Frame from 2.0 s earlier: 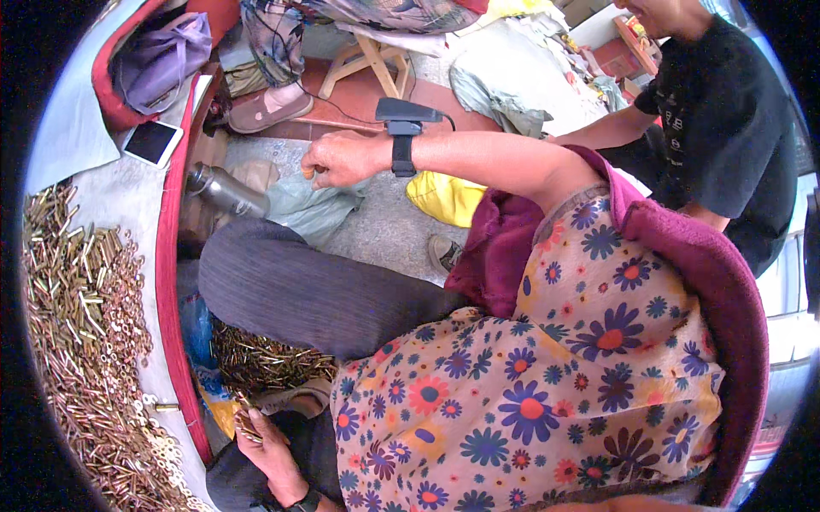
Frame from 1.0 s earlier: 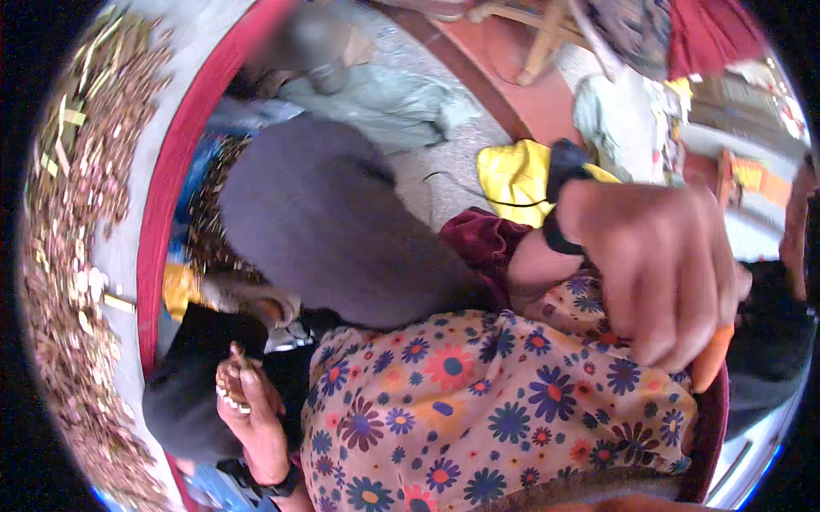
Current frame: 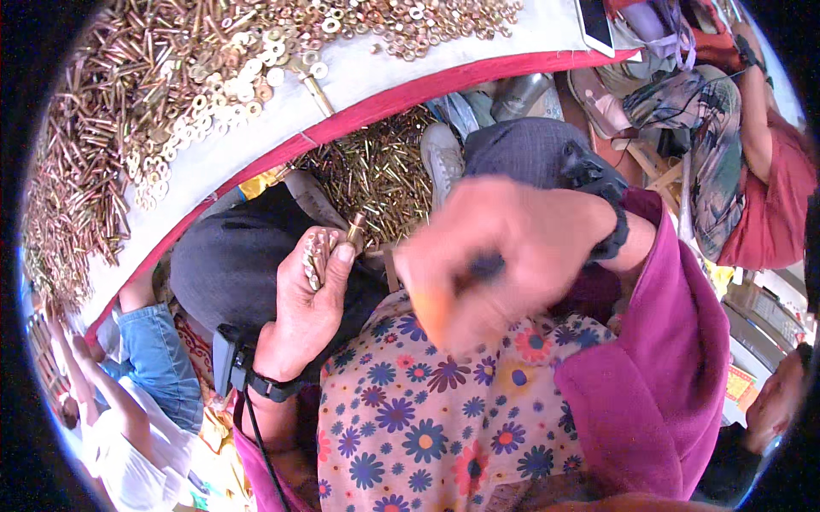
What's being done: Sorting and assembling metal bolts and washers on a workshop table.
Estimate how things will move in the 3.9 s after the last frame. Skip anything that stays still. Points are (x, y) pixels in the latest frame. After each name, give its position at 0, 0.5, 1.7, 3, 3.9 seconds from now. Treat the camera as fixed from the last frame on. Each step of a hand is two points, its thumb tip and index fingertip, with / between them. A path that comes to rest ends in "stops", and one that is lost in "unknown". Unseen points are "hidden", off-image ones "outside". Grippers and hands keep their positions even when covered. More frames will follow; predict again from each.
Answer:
bunch of brass bolts: (314, 262) (288, 254) (235, 139) (295, 135) (296, 149)
brass bolt with sleeve: (355, 232) (324, 217) (273, 87) (336, 100) (338, 118)
left hand: (347, 246)/(349, 246) (321, 237)/(324, 241) (271, 110)/(278, 121) (329, 120)/(325, 122) (327, 139)/(316, 137)
right hand: (456, 354)/(447, 336) (343, 213)/(337, 200) (361, 54)/(362, 45) (355, 86)/(351, 73) (356, 113)/(345, 98)

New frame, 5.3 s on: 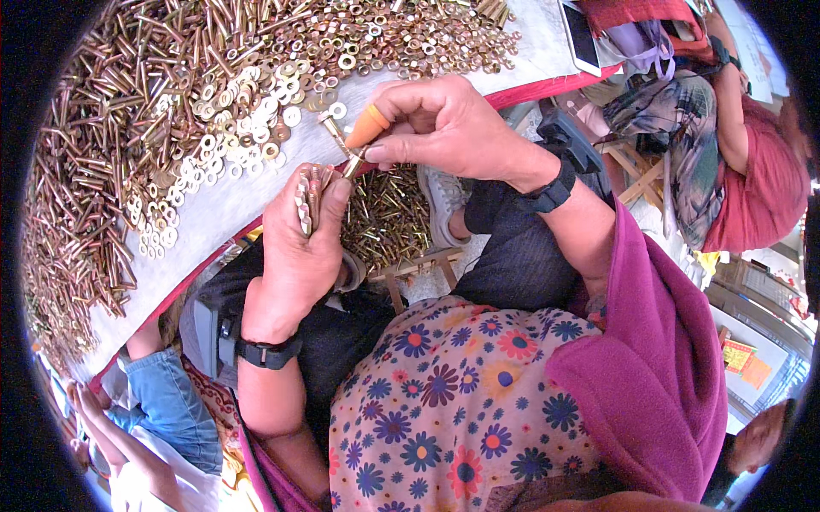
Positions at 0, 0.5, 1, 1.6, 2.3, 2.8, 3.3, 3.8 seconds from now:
bunch of brass bolts: (307, 201) (339, 197) (343, 189) (331, 202) (313, 208) (313, 211) (301, 206) (308, 209)
brass bolt with sleeve: (352, 165) (375, 167) (369, 159) (374, 171) (352, 173) (356, 176) (344, 166) (356, 174)
left hand: (345, 186)/(335, 193) (372, 183)/(372, 194) (354, 178)/(344, 179) (369, 185)/(373, 200) (345, 190)/(339, 193) (350, 195)/(344, 199) (338, 187)/(333, 191) (347, 192)/(350, 200)
right hand: (370, 152)/(355, 137) (395, 157)/(380, 141) (376, 144)/(395, 146) (396, 162)/(376, 148) (375, 167)/(363, 155) (374, 173)/(365, 158) (381, 148)/(377, 150) (367, 146)/(358, 143)

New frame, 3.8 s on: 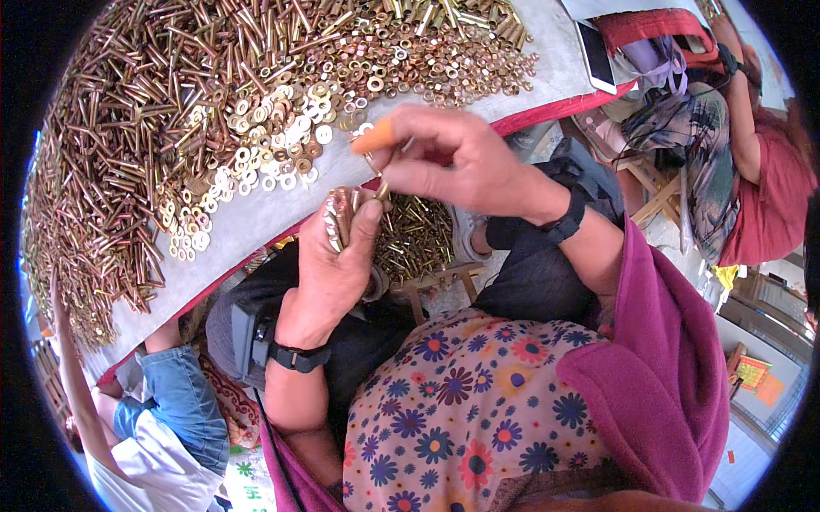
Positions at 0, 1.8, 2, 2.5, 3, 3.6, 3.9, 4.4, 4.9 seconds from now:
bunch of brass bolts: (337, 220) (311, 191) (334, 175) (349, 172) (322, 180) (300, 179) (294, 187) (312, 190) (326, 191)
brass bolt: hidden (352, 138) (380, 130) (395, 129) (374, 147) (332, 136) (324, 143) (342, 151) (361, 156)
brass sleeve tube: hidden hidden (395, 85) (416, 78) hidden hidden hidden hidden hidden
left hand: (373, 206)/(376, 213) (349, 169)/(357, 180) (372, 158)/(375, 172) (385, 157)/(383, 175) (367, 166)/(369, 159) (336, 158)/(347, 162) (328, 162)/(337, 166) (345, 175)/(352, 181) (363, 178)/(369, 190)
right hand: (393, 165)/(385, 162) (374, 172)/(340, 141) (396, 116)/(373, 87) (421, 85)/(402, 67) (389, 121)/(385, 116) (378, 115)/(364, 100) (378, 124)/(368, 109) (370, 113)/(379, 102) (375, 142)/(377, 132)

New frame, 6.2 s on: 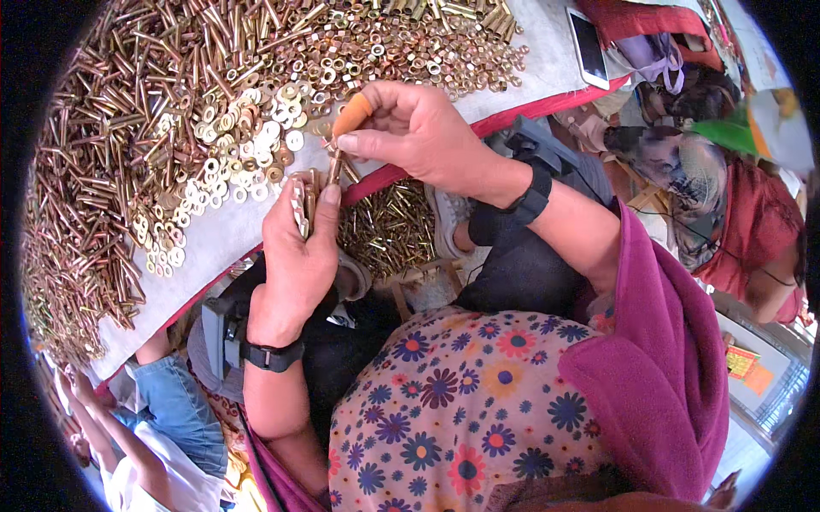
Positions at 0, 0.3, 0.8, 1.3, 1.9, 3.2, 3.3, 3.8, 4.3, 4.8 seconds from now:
bunch of brass bolts: (304, 205) (310, 213) (312, 214) (304, 221) (301, 220) (290, 223) (291, 225) (312, 227) (279, 221) (291, 219)
brass bolt: (336, 168) (349, 178) (347, 183) (340, 184) (333, 186) hidden hidden hidden hidden hidden
brass bolt: hidden hidden hidden hidden hidden (325, 171) (326, 172) (343, 186) (318, 169) (324, 171)
brass sleeve tube: hidden hidden hidden hidden hidden (343, 128) (344, 136) (358, 147) (318, 169) (325, 172)
left hand: (333, 190)/(330, 196) (346, 203)/(351, 207) (342, 207)/(339, 206) (338, 206)/(330, 208) (346, 200)/(349, 195) (326, 202)/(339, 196) (325, 205)/(340, 197) (343, 211)/(350, 204) (318, 200)/(321, 197) (323, 196)/(328, 200)
right hand: (345, 142)/(338, 133) (362, 156)/(340, 148) (357, 164)/(349, 154) (391, 148)/(374, 155) (342, 164)/(345, 156) (368, 131)/(348, 117) (369, 137)/(349, 125) (369, 139)/(345, 122) (349, 137)/(344, 123) (348, 141)/(343, 133)

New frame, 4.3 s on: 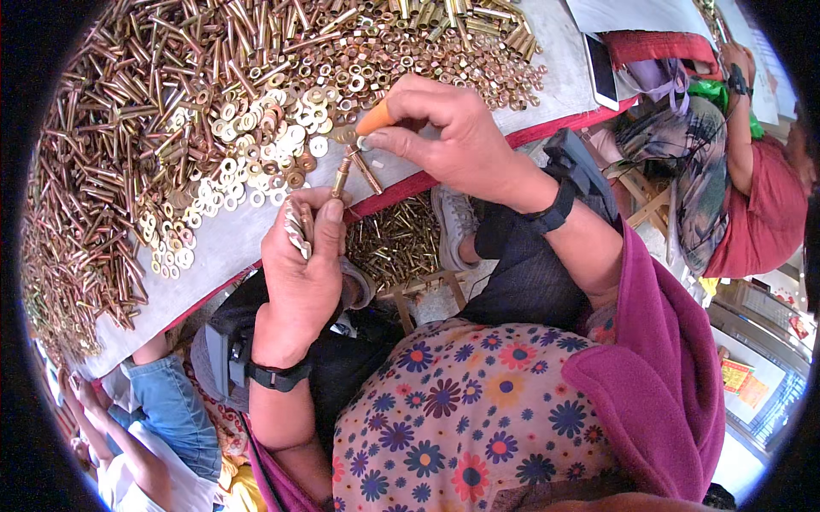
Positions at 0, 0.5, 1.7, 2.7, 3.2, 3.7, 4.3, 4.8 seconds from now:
bunch of brass bolts: (299, 228) (310, 226) (309, 226) (321, 230) (324, 229) (319, 235) (329, 244) (316, 244)
brass bolt: (341, 177) (347, 179) (344, 182) (359, 195) (352, 187) (357, 193) hidden hidden
brass sleeve tube: (341, 177) (347, 181) (343, 186) (359, 195) (350, 190) (356, 195) hidden hidden
flat metal washer: (364, 142) (355, 151) (346, 173) hidden hidden hidden hidden hidden
left hand: (340, 208)/(342, 205) (346, 205)/(349, 209) (342, 209)/(344, 212) (357, 217)/(350, 220) (347, 216)/(337, 214) (352, 216)/(345, 219) (381, 235)/(379, 232) (354, 223)/(361, 226)
right hand: (376, 147)/(371, 132) (374, 151)/(368, 143) (372, 142)/(370, 135) (368, 179)/(363, 168) (373, 195)/(389, 205) (399, 156)/(376, 164) (354, 206)/(355, 195) (461, 30)/(466, 12)

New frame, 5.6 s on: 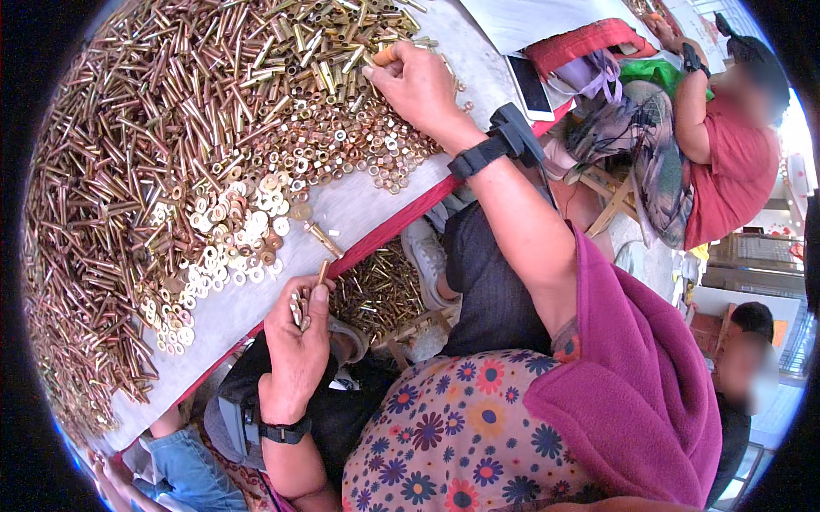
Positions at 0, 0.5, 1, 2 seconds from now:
brass bolt: (323, 273) (309, 263) (310, 259) hidden
brass sleeve tube: (370, 61) (317, 194) hidden hidden
left hand: (325, 290)/(327, 292) (312, 283)/(318, 279) (312, 277)/(318, 277) (317, 277)/(315, 266)
right hand: (365, 70)/(384, 65) (336, 182)/(320, 175) (339, 276)/(305, 251) (317, 264)/(317, 259)

